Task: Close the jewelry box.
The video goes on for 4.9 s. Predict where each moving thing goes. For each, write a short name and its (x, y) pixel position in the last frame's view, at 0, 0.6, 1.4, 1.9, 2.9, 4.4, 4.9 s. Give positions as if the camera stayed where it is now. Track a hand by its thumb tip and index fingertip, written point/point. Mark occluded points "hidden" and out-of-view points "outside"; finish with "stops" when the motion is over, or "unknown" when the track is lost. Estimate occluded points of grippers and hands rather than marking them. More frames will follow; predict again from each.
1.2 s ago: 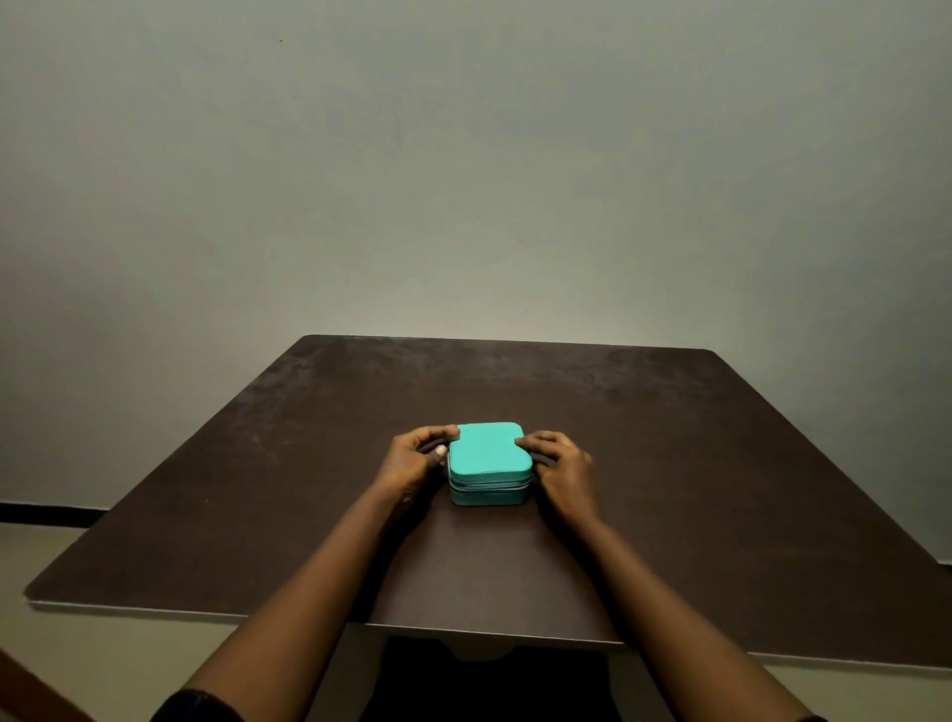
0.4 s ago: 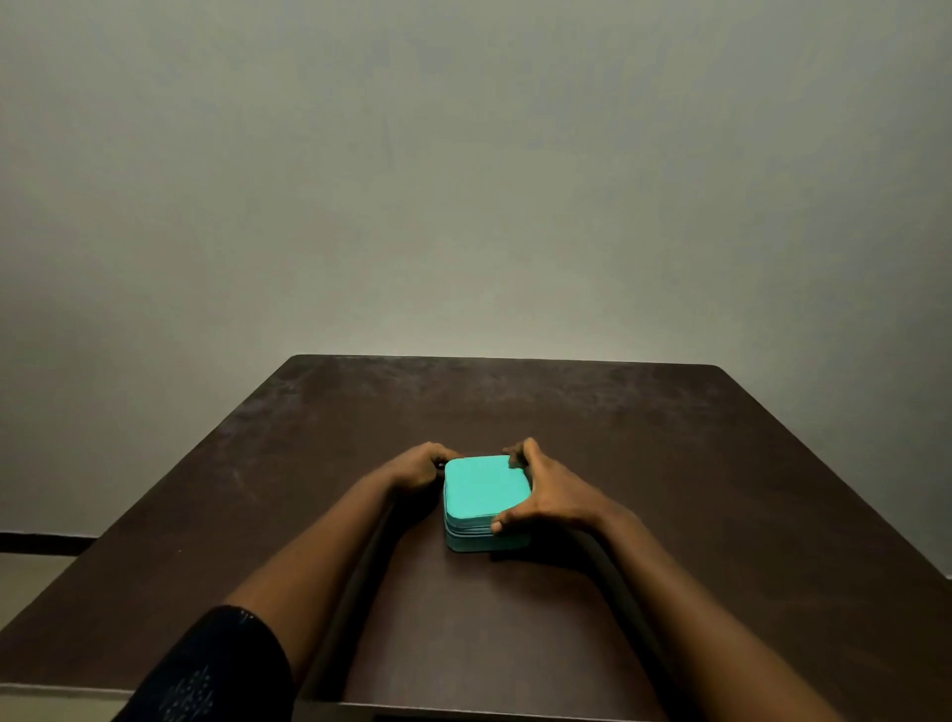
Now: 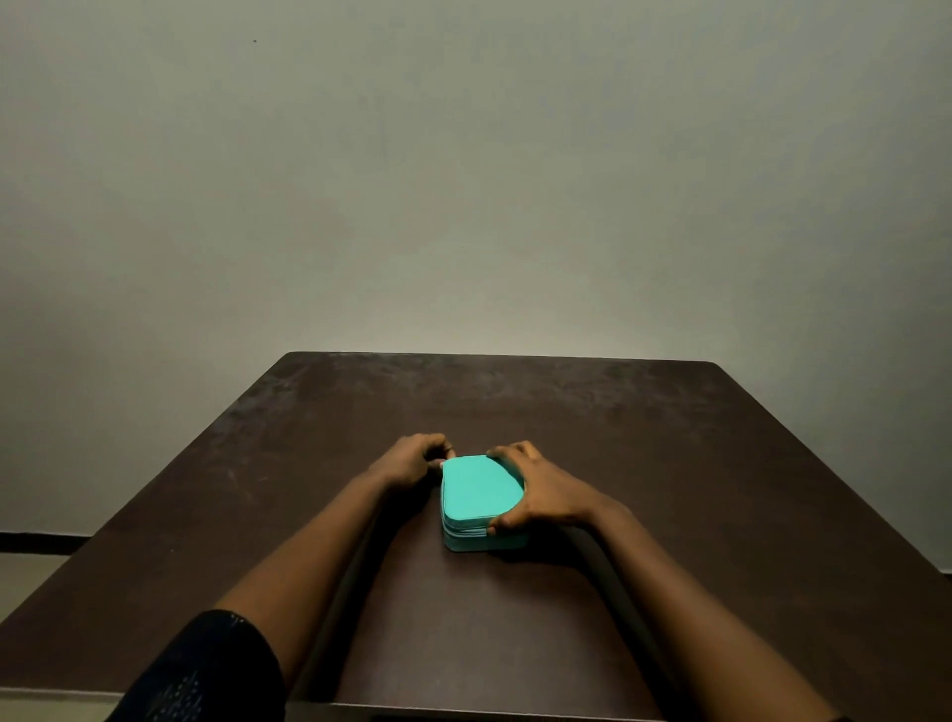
left hand: (443, 461)/(450, 465) (437, 471)/(450, 456) (425, 510)/(428, 505) (441, 507)/(443, 529) (478, 478)/(462, 443) (484, 483)/(457, 444) (470, 470)/(431, 454)
right hand: (487, 524)/(486, 450) (487, 524)/(489, 450) (478, 516)/(495, 448) (478, 522)/(499, 443) (476, 525)/(484, 524) (520, 452)/(521, 452) (534, 450)/(537, 464)

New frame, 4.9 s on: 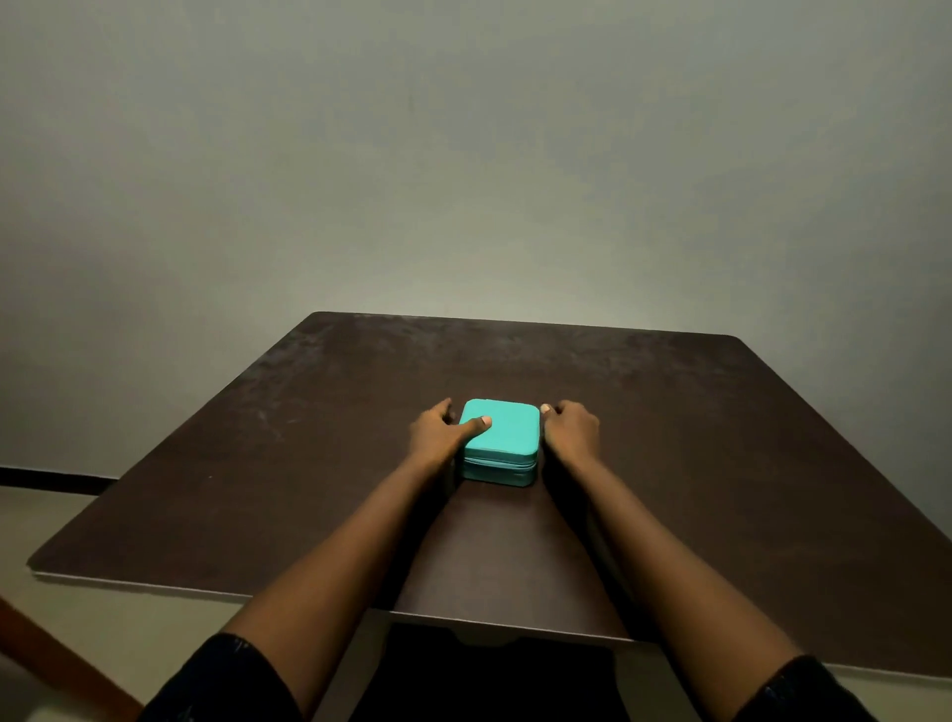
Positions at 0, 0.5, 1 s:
turquoise jewelry box: (500, 439) (510, 418) (517, 398)
left hand: (484, 418)/(448, 404) (482, 398)/(467, 409) (491, 382)/(475, 394)
right hand: (547, 404)/(549, 418) (542, 405)/(544, 412) (550, 390)/(549, 396)

